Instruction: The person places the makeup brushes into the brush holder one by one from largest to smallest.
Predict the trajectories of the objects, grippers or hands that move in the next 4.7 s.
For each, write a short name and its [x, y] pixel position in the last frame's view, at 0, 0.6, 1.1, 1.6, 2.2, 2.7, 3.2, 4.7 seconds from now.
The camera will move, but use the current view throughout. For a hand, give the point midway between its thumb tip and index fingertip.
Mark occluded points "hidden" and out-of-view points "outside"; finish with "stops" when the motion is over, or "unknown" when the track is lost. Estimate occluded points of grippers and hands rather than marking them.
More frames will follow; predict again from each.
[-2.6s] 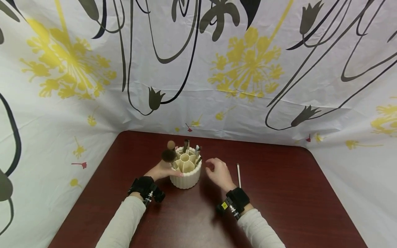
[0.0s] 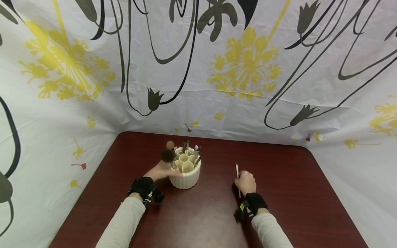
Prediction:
thin white makeup brush: [238, 180] [237, 181] [235, 178] [229, 169] [221, 161] [214, 155] [207, 154] [201, 158]
right hand: [240, 180] [238, 181] [236, 177] [231, 168] [224, 161] [216, 155] [210, 154] [203, 161]

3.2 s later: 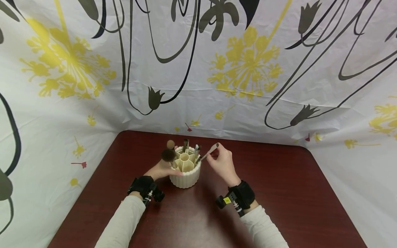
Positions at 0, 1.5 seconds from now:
right hand: [211, 153] [203, 160]

